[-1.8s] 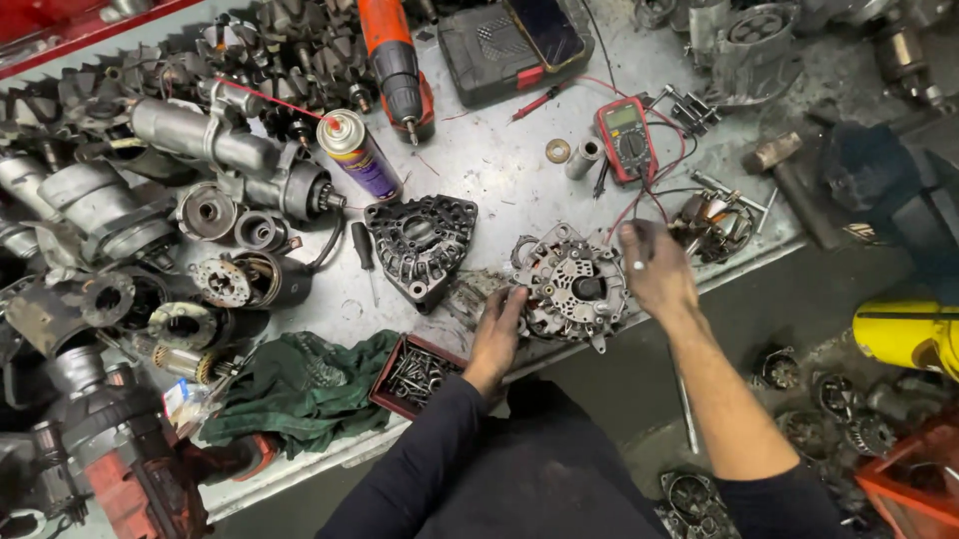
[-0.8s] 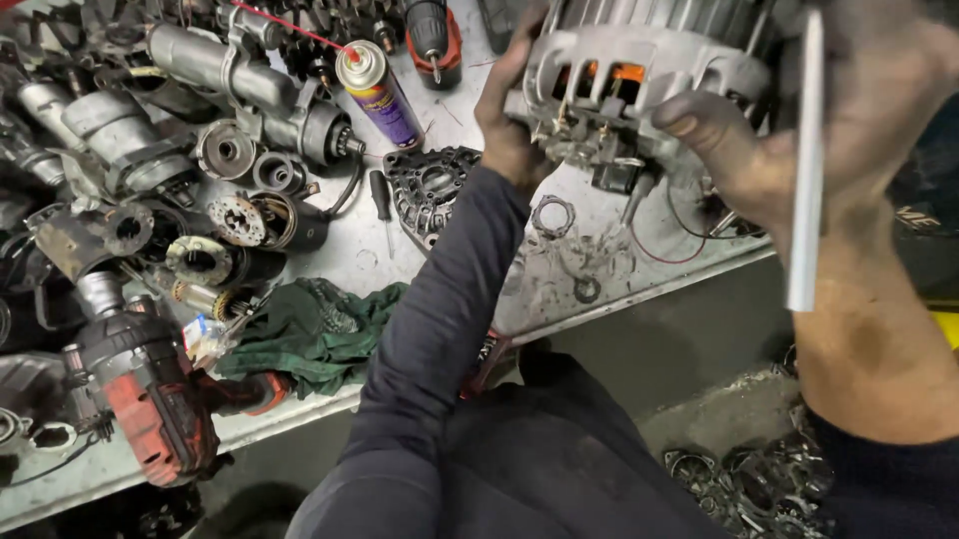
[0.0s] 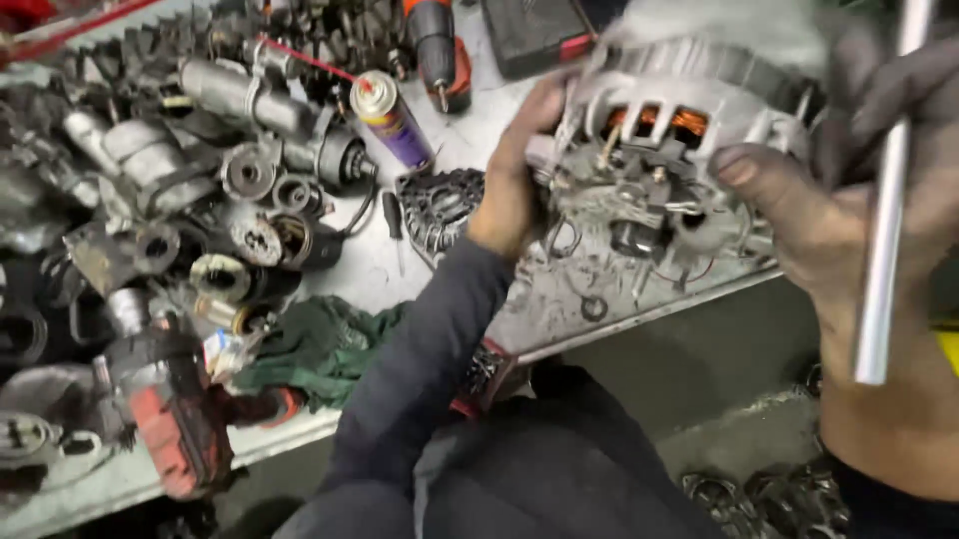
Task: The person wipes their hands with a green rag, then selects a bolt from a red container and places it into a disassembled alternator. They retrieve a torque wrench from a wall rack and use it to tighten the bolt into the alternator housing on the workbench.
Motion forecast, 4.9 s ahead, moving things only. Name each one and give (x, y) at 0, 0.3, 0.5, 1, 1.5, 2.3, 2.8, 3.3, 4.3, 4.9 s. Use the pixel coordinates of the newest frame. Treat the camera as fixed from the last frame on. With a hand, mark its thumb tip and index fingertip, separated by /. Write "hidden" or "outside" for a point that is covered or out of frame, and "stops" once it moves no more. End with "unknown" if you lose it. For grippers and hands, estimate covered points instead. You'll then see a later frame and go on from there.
silver alternator: (677, 142) (625, 275) (623, 286) (622, 273) (625, 275) (617, 293) (609, 295) (596, 312) (560, 334) (560, 334)
T-handle socket wrench: (890, 195) (744, 277) (720, 289) (704, 283) (713, 278) (860, 342) (827, 348) (787, 315) (712, 335) (718, 318)
left hand: (543, 113)/(578, 79) (549, 222)/(574, 231) (557, 239)/(575, 262) (560, 232)/(577, 253) (569, 271)/(549, 248) (560, 314)/(560, 296) (549, 319)/(561, 299) (552, 325)/(553, 305) (425, 418)/(426, 411) (401, 413)/(402, 404)
right hand: (739, 163)/(828, 144) (690, 231)/(697, 238) (676, 249)/(667, 256) (668, 237)/(664, 245) (683, 230)/(678, 237) outside outside/(899, 275) (743, 312)/(929, 331) (664, 336)/(679, 307) (658, 312)/(693, 306)

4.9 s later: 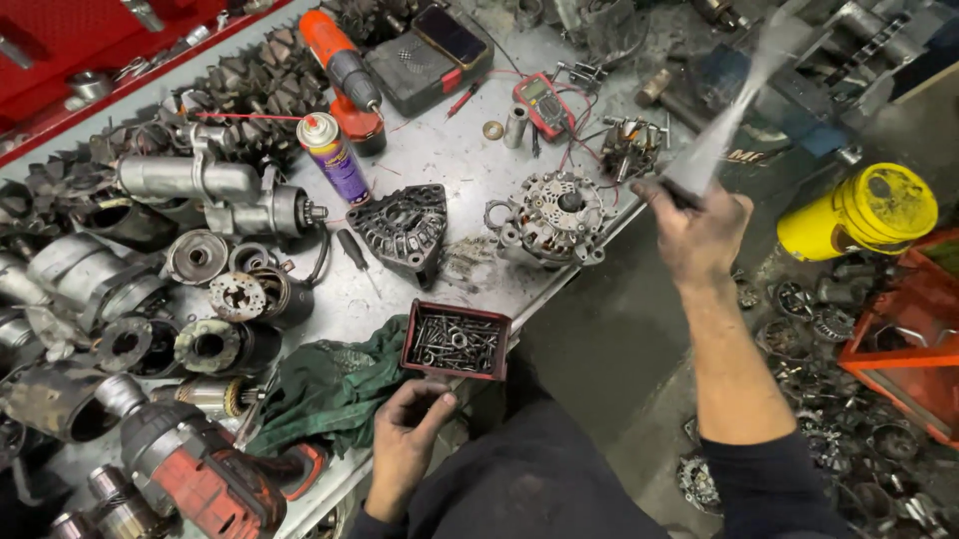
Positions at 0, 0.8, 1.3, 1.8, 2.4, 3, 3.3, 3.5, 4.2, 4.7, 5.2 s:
T-handle socket wrench: (686, 165) (687, 154) (662, 116) (570, 162) (587, 162) (583, 168) (586, 171) (595, 170) (590, 156) (579, 153) (590, 125)
left hand: (451, 398)/(447, 393) (475, 353)/(472, 349) (566, 239)/(549, 201) (566, 227)/(562, 207) (568, 219)/(552, 195) (572, 213)/(544, 199) (580, 211)/(556, 192) (579, 213)/(561, 193) (574, 200)/(555, 183) (579, 201)/(554, 184) (583, 179)/(574, 152)
right hand: (641, 183)/(663, 170) (645, 182)/(653, 165) (622, 157)/(636, 133) (559, 191)/(573, 174) (561, 188)/(576, 155) (568, 186)/(583, 158) (572, 200)/(573, 165) (559, 184)/(597, 144) (557, 172)/(590, 130) (567, 171)/(580, 133) (578, 142)/(592, 109)

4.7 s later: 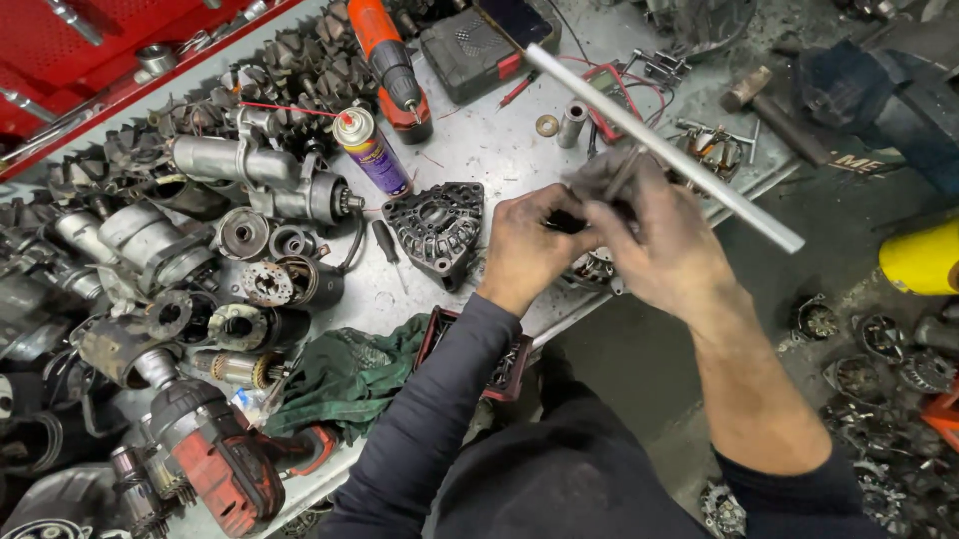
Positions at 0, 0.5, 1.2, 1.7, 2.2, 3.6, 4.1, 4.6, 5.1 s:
T-handle socket wrench: (611, 187) (626, 161) (625, 90) (630, 73) (626, 86) (615, 88) (616, 95) (611, 98) (704, 82)
left hand: (607, 237)/(582, 214) (611, 217)/(606, 185) (616, 138)/(604, 111) (635, 126)/(604, 108) (631, 127)/(597, 113) (618, 139)/(595, 113) (622, 140)/(606, 112) (612, 142)/(615, 115) (624, 271)/(546, 175)
right hand: (593, 210)/(613, 169) (608, 182)/(629, 146) (616, 89)/(621, 57) (615, 93)/(633, 54) (625, 102)/(607, 75) (603, 100)/(606, 69) (617, 94)/(625, 65) (609, 101)/(612, 65) (701, 65)/(716, 42)

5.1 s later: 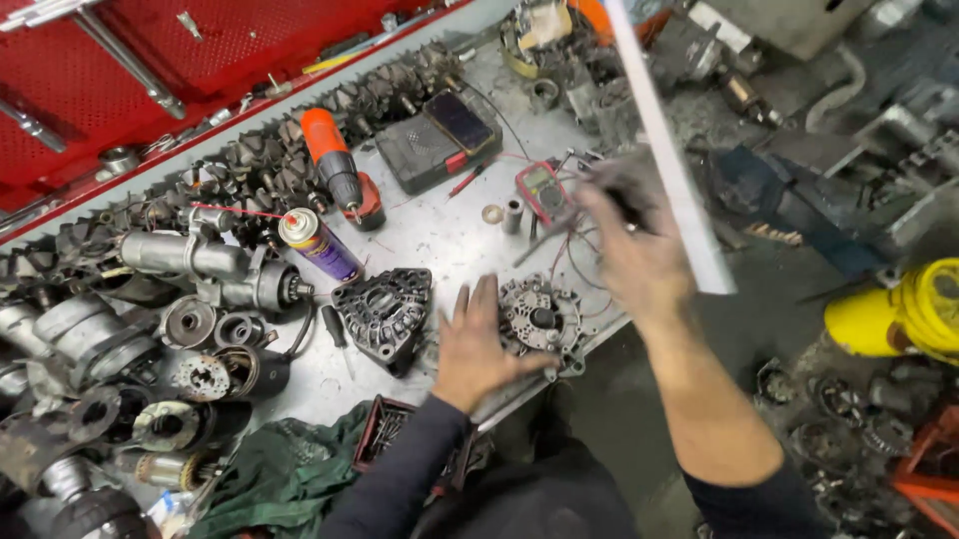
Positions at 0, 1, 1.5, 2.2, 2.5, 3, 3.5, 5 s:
silver alternator: (536, 323) (536, 310) (520, 299) (520, 299) (520, 299) (542, 320) (543, 306) (539, 308)
T-handle socket wrench: (587, 207) (624, 266) (641, 285) (629, 287) (650, 292) (624, 303) (621, 281) (616, 291)
left hand: (555, 354)/(483, 267) (555, 326)/(550, 261) (626, 313)/(602, 286) (628, 321)/(610, 296) (614, 333)/(618, 307) (524, 373)/(543, 284) (535, 366)/(542, 281) (541, 315)/(535, 285)
right hand: (583, 194)/(593, 177) (610, 272)/(642, 233) (622, 282)/(652, 265) (631, 296)/(634, 263) (644, 300)/(646, 271) (603, 302)/(616, 277) (645, 247)/(622, 217) (677, 266)/(606, 271)

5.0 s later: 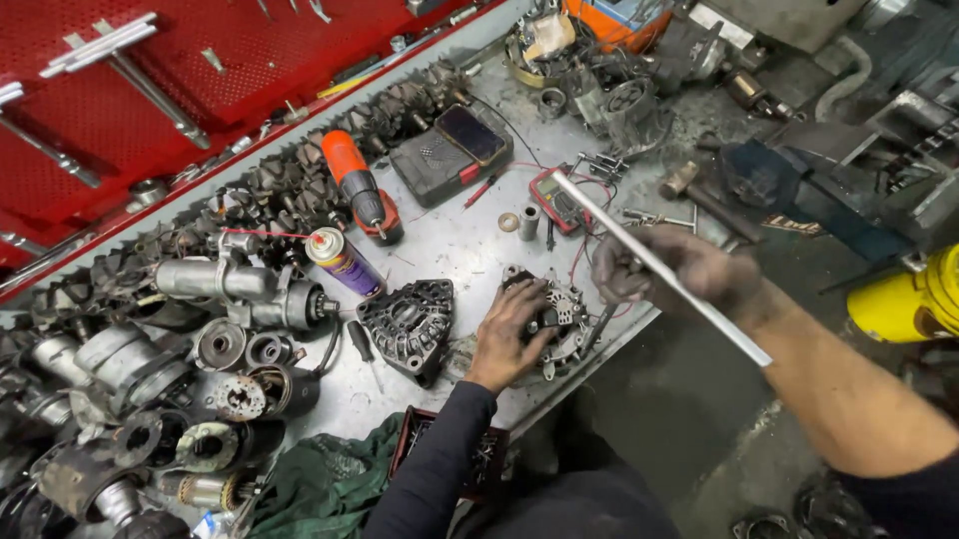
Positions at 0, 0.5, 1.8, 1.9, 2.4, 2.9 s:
silver alternator: (550, 320) (550, 322) (538, 314) (547, 322) (544, 318) (546, 340)
T-handle socket wrench: (622, 292) (621, 290) (620, 278) (620, 279) (624, 268) (651, 279)
left hand: (552, 328)/(544, 299) (557, 336)/(540, 309) (594, 345)/(608, 289) (544, 369)/(583, 286) (547, 373)/(554, 291) (522, 390)/(551, 304)
right hand: (676, 262)/(610, 275) (620, 272)/(639, 239) (690, 282)/(622, 264) (662, 268)/(648, 266) (638, 215)/(633, 201) (720, 247)/(661, 225)

